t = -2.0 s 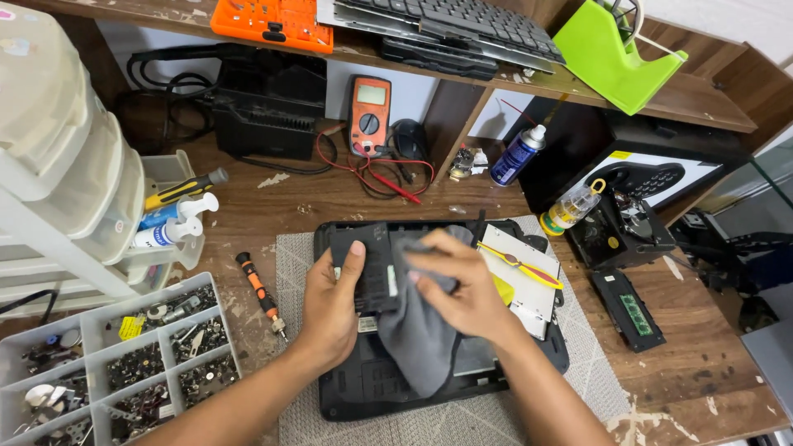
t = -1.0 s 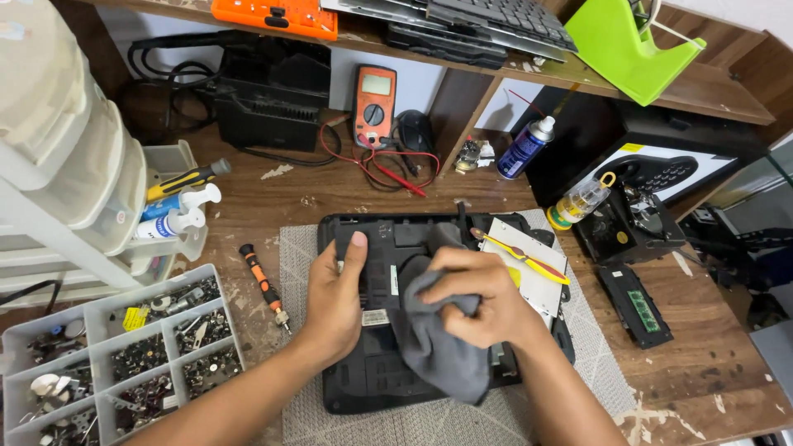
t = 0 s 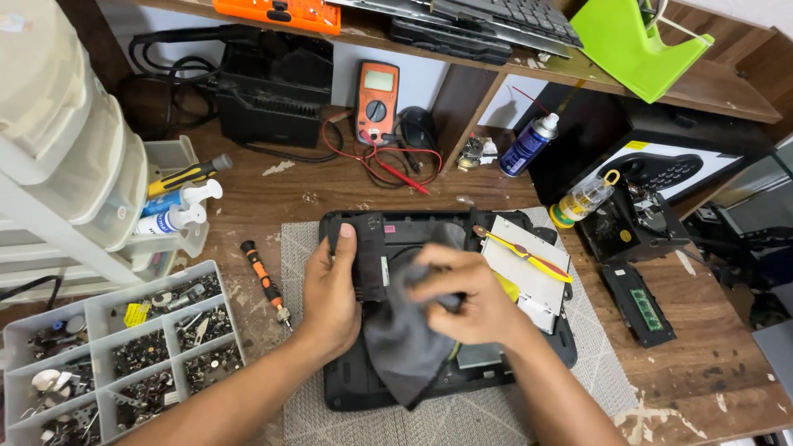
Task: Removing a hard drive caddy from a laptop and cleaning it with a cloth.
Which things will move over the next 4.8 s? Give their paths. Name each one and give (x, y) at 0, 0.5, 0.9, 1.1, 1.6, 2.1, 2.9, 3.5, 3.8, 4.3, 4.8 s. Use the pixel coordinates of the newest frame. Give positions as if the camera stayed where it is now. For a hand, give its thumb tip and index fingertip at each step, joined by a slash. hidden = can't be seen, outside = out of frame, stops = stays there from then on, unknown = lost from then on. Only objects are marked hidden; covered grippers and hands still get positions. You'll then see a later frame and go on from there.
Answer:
black vented plastic drive cover: (363, 258) (366, 258) (367, 257) (371, 254) (389, 254) (395, 265) (389, 273) (388, 274) (387, 273) (388, 272) (406, 300)
gray cleaning cloth: (411, 330) (419, 343) (422, 347) (419, 344) (439, 318) (457, 318) (456, 323) (451, 328) (445, 326) (446, 326) (460, 336)
left hand: (346, 222)/(365, 240) (348, 223)/(368, 240) (345, 222)/(367, 239) (342, 226)/(366, 239) (421, 277)/(398, 253) (414, 272)/(393, 229) (402, 254)/(392, 253) (399, 248)/(390, 249) (399, 248)/(391, 249) (401, 251)/(393, 252) (437, 307)/(419, 288)
right hand: (419, 303)/(402, 301) (405, 323)/(404, 316) (400, 326)/(415, 319) (392, 306)/(417, 298) (444, 254)/(463, 243) (453, 255)/(449, 245) (434, 279)/(433, 278) (427, 288)/(426, 288) (426, 285)/(424, 284) (428, 275)/(429, 274) (435, 279)/(433, 280)

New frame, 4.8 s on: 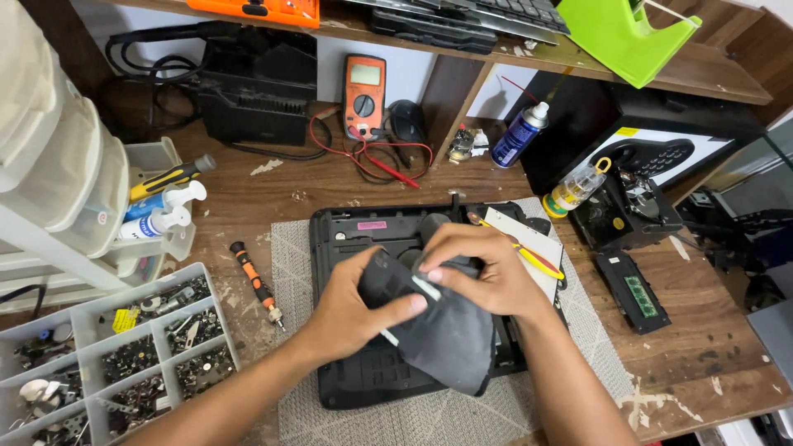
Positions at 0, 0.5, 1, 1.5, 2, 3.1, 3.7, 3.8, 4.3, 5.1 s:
black vented plastic drive cover: (396, 295) (403, 301) (404, 302) (401, 297) (400, 296) (418, 327) (414, 323) (414, 323) (416, 325) (414, 317)
gray cleaning cloth: (451, 330) (473, 333) (470, 335) (477, 333) (475, 333) (473, 347) (472, 349) (475, 346) (467, 347) (463, 347)
left hand: (428, 301)/(409, 282) (426, 294)/(406, 282) (425, 295)/(408, 284) (424, 287)/(410, 277) (421, 285)/(405, 279) (438, 338)/(424, 315) (433, 332)/(422, 308) (434, 331)/(421, 311) (432, 336)/(419, 314) (435, 324)/(417, 303)
right hand: (424, 273)/(422, 274) (443, 295)/(444, 293) (436, 286)/(438, 289) (447, 296)/(452, 294) (448, 289)/(449, 288) (420, 289)/(420, 284) (420, 285)/(420, 282) (425, 288)/(426, 287) (415, 276)/(414, 273) (418, 277)/(417, 275)

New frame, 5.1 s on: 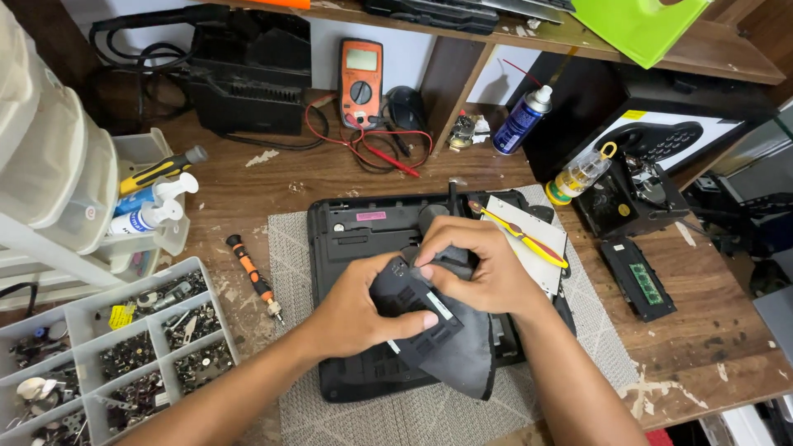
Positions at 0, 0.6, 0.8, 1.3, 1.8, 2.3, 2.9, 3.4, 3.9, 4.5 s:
black vented plastic drive cover: (414, 310) (417, 317) (416, 317) (417, 316) (415, 319) (409, 309) (404, 297) (402, 292) (396, 284) (387, 273)
gray cleaning cloth: (465, 339) (468, 342) (468, 343) (466, 343) (462, 337) (467, 335) (469, 331) (474, 331) (464, 325) (454, 319)
left hand: (436, 316)/(418, 295) (435, 329)/(419, 306) (433, 333)/(418, 311) (435, 327)/(422, 304) (434, 334)/(419, 309) (427, 316)/(413, 295) (424, 296)/(408, 281) (425, 287)/(411, 274) (416, 271)/(403, 261) (408, 256)/(396, 244)
right hand: (418, 269)/(417, 267) (418, 269)/(416, 270) (421, 278)/(422, 278) (416, 265)/(414, 266) (418, 274)/(416, 275) (425, 277)/(426, 277) (433, 280)/(435, 282) (443, 284)/(448, 284) (443, 270)/(444, 272) (433, 268)/(438, 265)

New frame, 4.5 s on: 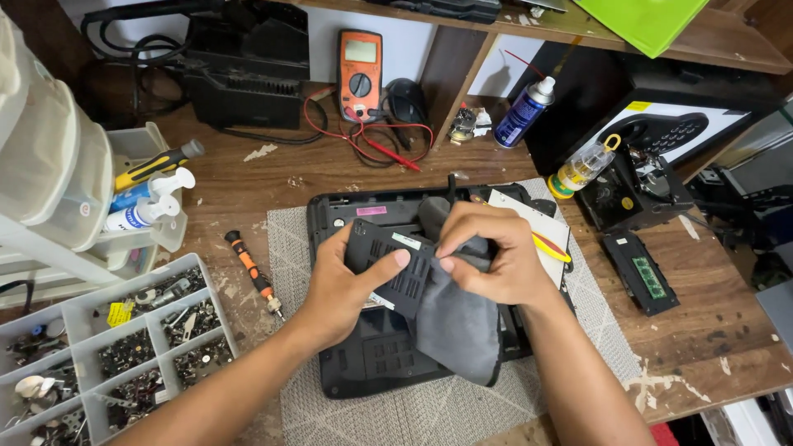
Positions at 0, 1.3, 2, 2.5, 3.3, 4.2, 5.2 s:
gray cleaning cloth: (457, 315) (446, 315) (441, 308) (447, 312) (447, 315) stops
right hand: (436, 263)/(440, 260) (421, 260)/(432, 259) (431, 248)/(439, 247) (429, 257)/(440, 256) (430, 262)/(447, 262) (428, 260)/(445, 260) (420, 268)/(439, 270)

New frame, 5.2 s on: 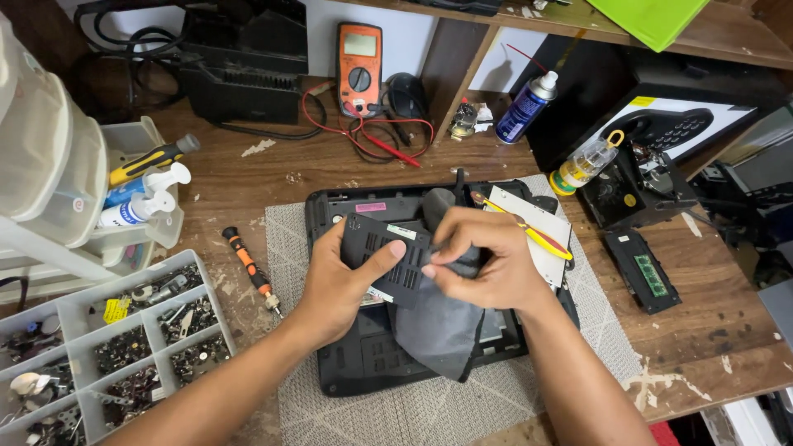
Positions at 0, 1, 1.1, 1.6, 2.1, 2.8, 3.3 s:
right hand: (419, 266)/(437, 268) (436, 245)/(446, 244) (436, 245)/(443, 234) (420, 251)/(425, 251) (426, 236)/(430, 236) (426, 239)/(432, 239) (429, 249)/(434, 248)

